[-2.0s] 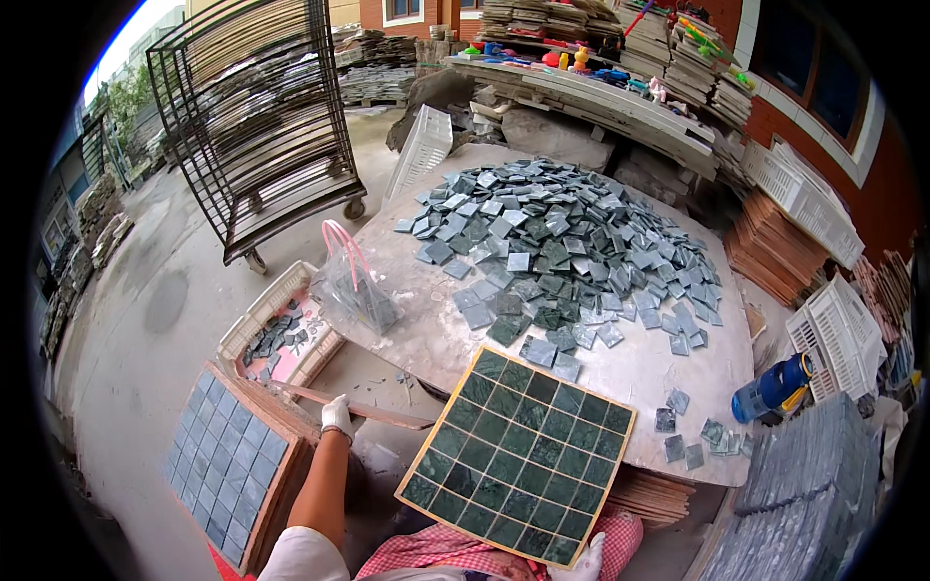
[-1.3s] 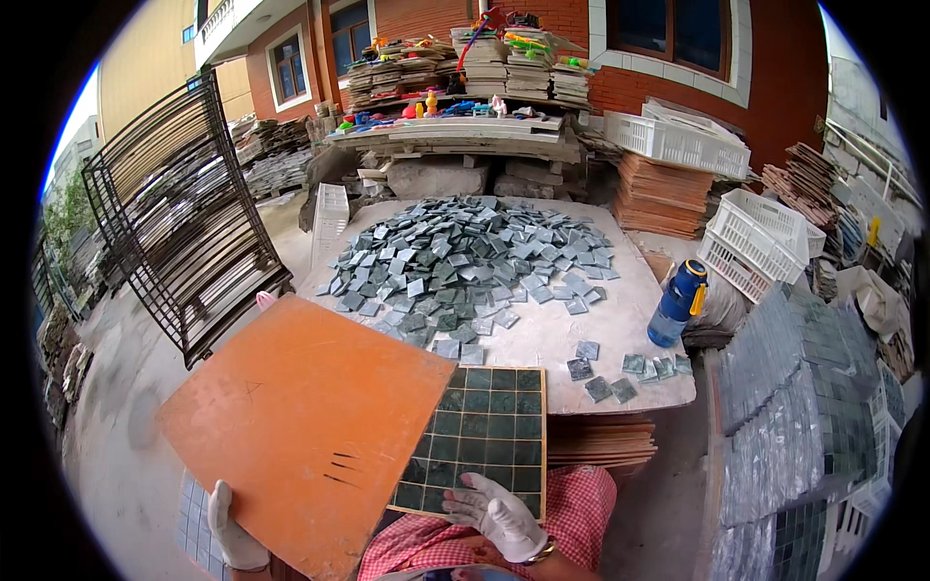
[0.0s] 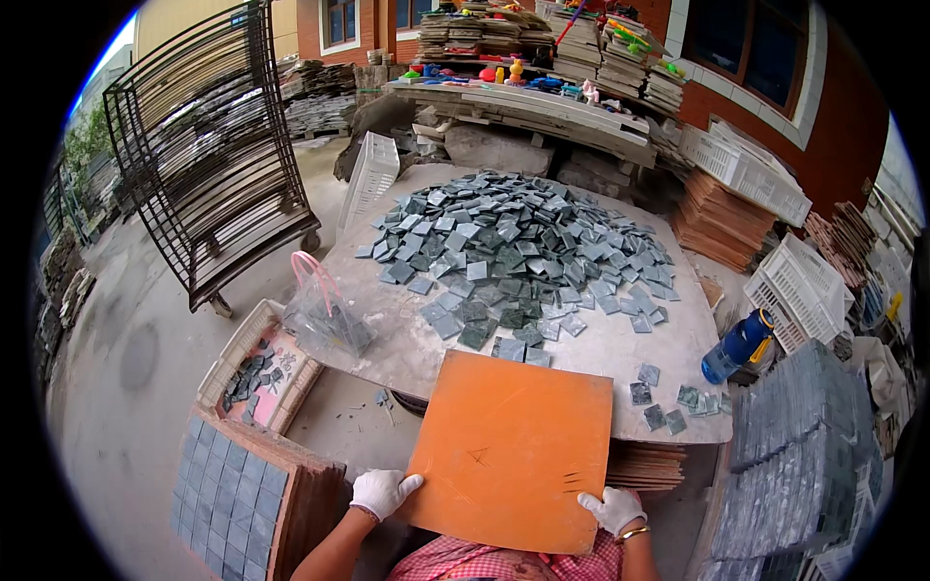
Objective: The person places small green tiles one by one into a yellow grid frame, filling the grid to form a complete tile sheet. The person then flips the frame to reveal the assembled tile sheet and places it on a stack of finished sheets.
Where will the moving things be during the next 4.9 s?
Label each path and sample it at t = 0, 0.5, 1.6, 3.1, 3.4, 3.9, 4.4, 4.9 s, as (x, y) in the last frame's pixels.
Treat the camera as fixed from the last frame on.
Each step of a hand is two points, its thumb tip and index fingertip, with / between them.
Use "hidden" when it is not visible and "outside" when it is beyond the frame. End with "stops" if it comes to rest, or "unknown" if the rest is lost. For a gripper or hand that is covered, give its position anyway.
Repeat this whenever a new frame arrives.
yellow grid frame: hidden hidden (510, 340) (512, 453) (509, 451) (512, 439) (522, 447) (565, 379)
orange square board: (511, 450) (508, 450) (505, 362) hidden hidden hidden hidden (518, 459)
left hand: (422, 479)/(399, 489) (424, 431)/(431, 425) (395, 389)/(396, 358) (489, 388)/(489, 369) (486, 394)/(487, 369) (481, 425)/(479, 395) (427, 508)/(430, 482) (384, 356)/(403, 295)
right hand: (579, 497)/(597, 503) (575, 474)/(572, 469) (591, 432)/(603, 405) (593, 404)/(596, 395) (585, 409)/(597, 385) (580, 434)/(600, 407) (575, 544)/(601, 513) (689, 451)/(715, 381)

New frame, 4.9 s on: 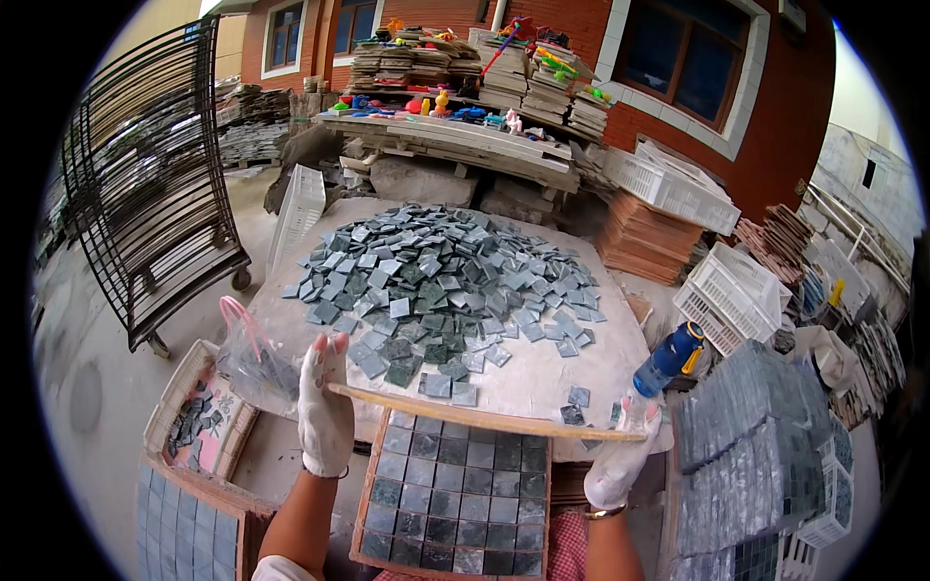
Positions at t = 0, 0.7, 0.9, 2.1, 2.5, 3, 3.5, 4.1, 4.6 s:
yellow grid frame: (487, 417) (481, 335) (470, 334) stops
left hand: (310, 405)/(325, 342) (431, 357)/(416, 336) (465, 440)/(464, 403) (474, 449)/(466, 409) (529, 464)/(527, 424) (462, 443)/(448, 406) (535, 477)/(529, 440) (499, 491)/(488, 448) (531, 489)/(521, 449)
right hand: (625, 472)/(647, 401) (534, 365)/(547, 360) (527, 383)/(546, 367) (557, 530)/(570, 523) (548, 526)/(561, 521) (551, 525)/(562, 521) stops

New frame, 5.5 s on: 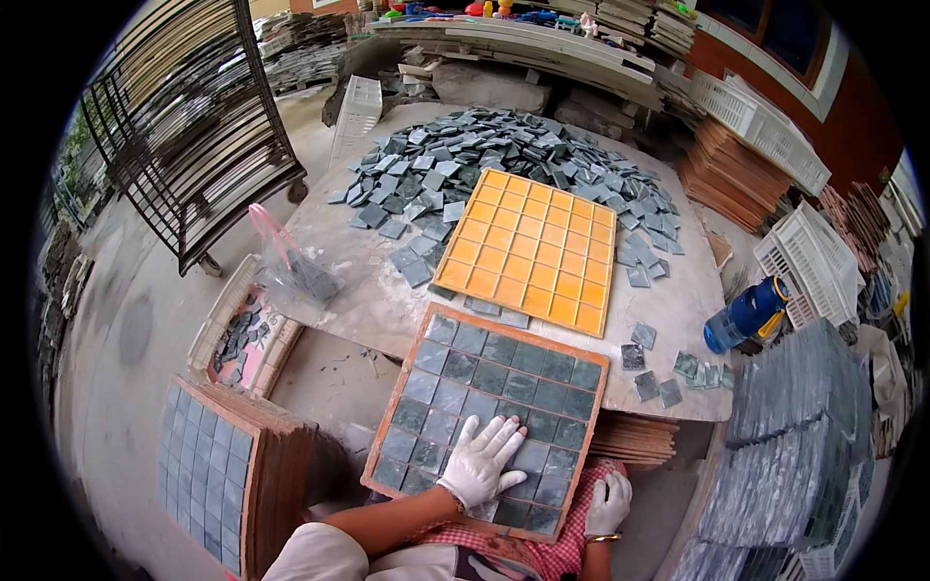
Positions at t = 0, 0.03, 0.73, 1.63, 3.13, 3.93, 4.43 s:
left hand: (523, 474)/(522, 430) (516, 471)/(513, 428) (449, 405)/(442, 367) (421, 471)/(401, 421) (557, 522)/(563, 469) (511, 519)/(520, 475) (487, 534)/(497, 526)

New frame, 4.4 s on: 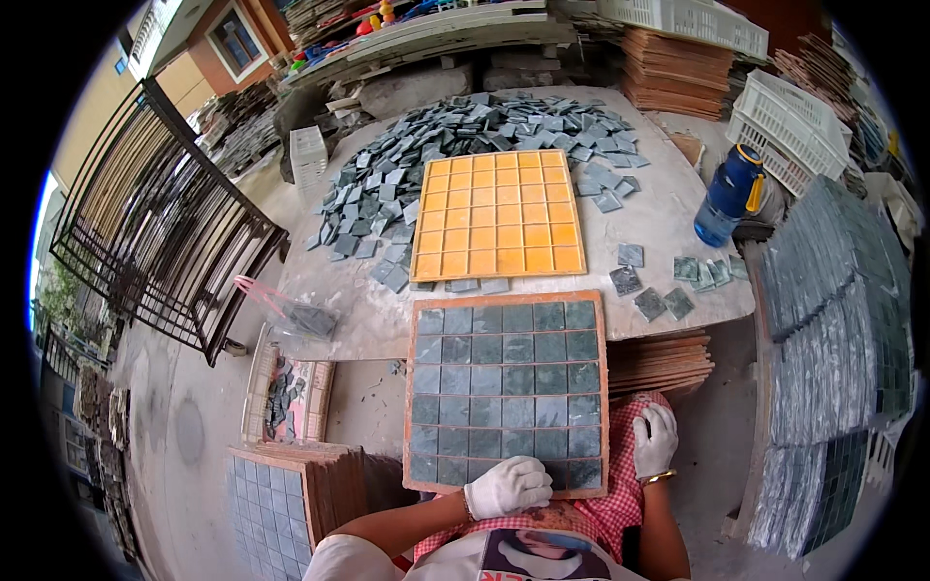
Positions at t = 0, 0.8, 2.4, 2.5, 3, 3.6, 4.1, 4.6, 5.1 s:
orange square board: (506, 394) (506, 394) (507, 389) (509, 389) (472, 422) (285, 531) (286, 519) (281, 518) (273, 515)
left hand: (541, 501)/(547, 490) (627, 480)/(635, 422) (411, 382)/(388, 369) (422, 396)/(412, 390) (411, 433)/(431, 435) outside/(291, 580) outside (286, 573)/outside (288, 420)/(285, 420)
right hand: (639, 418)/(646, 412) (636, 419)/(645, 411) (623, 449)/(626, 434) (621, 445)/(626, 432) (623, 426)/(618, 419) (323, 473)/(323, 464) (308, 461)/(305, 449) (297, 449)/(302, 441) (448, 413)/(438, 419)

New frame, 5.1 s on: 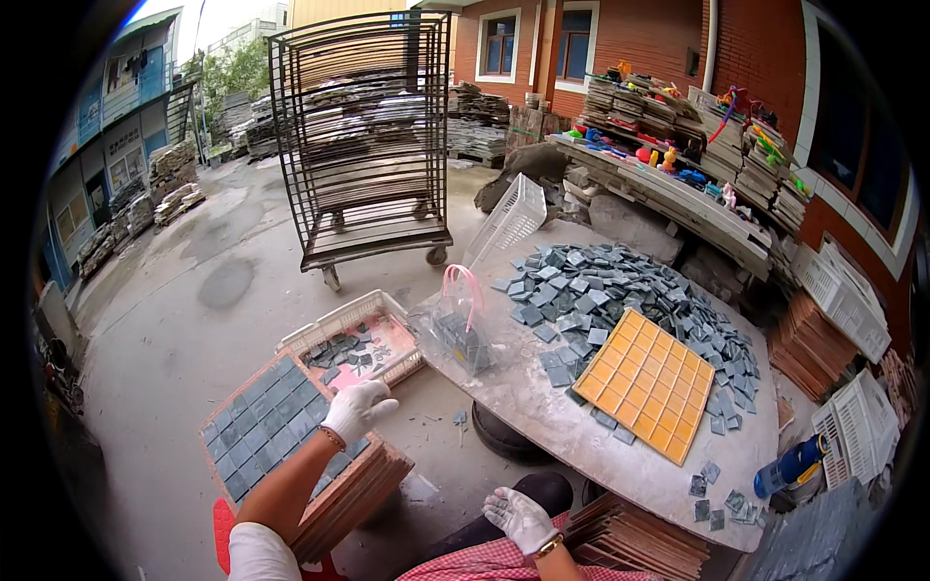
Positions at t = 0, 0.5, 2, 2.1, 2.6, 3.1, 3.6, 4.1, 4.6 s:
clear plastic bag with pink handles: (455, 331) (471, 334) (534, 506) (534, 506) (531, 514) (527, 510) (558, 478) (594, 384) (579, 338)
left hand: (395, 402)/(386, 397) (502, 316)/(495, 314) (511, 552)/(538, 537) (510, 540)/(535, 525) (502, 568)/(521, 558) (497, 560)/(503, 546) (561, 481)/(559, 475) (603, 332)/(594, 344) (545, 366)/(549, 370)
right hand: (516, 494)/(502, 492) (593, 580)/(596, 565) (574, 552)/(560, 555) (584, 548)/(568, 554) (547, 534)/(561, 515) (589, 523)/(585, 516) (541, 552)/(563, 519) (595, 425)/(608, 411) (596, 335)/(616, 345)

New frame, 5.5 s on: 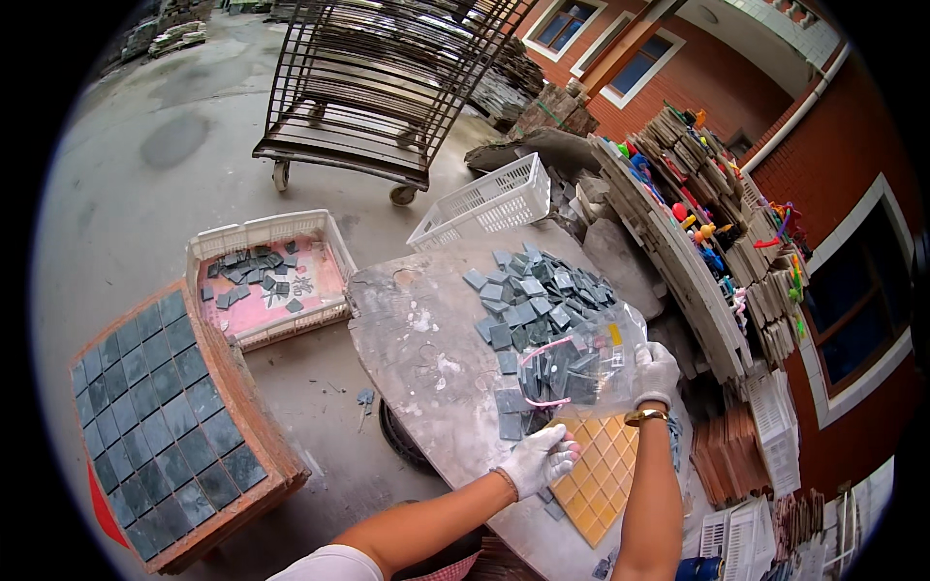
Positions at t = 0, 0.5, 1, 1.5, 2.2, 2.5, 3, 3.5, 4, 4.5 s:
clear plastic bag with pink handles: (584, 366) (638, 351) (624, 405) (422, 348) (391, 269) (414, 294) stops
small dark green tile: (602, 567) (602, 567) (602, 567) (602, 567) (602, 567) (602, 567) (602, 567) (602, 567) (590, 567) (582, 578)
left hand: (556, 425)/(564, 436) (506, 445)/(511, 452) (529, 472)/(540, 464) (395, 379)/(392, 365) (362, 297)/(353, 279) (487, 446)/(508, 417) (500, 502)/(510, 485) (503, 505)/(511, 491) (505, 509)/(512, 497) (508, 512)/(516, 498)
right hand: (623, 349)/(628, 352) (678, 337)/(680, 343) (650, 435)/(639, 443) (461, 562)/(459, 554) outside outside outside (565, 557)/(589, 555) (565, 565)/(581, 557) (588, 567)/(566, 578)

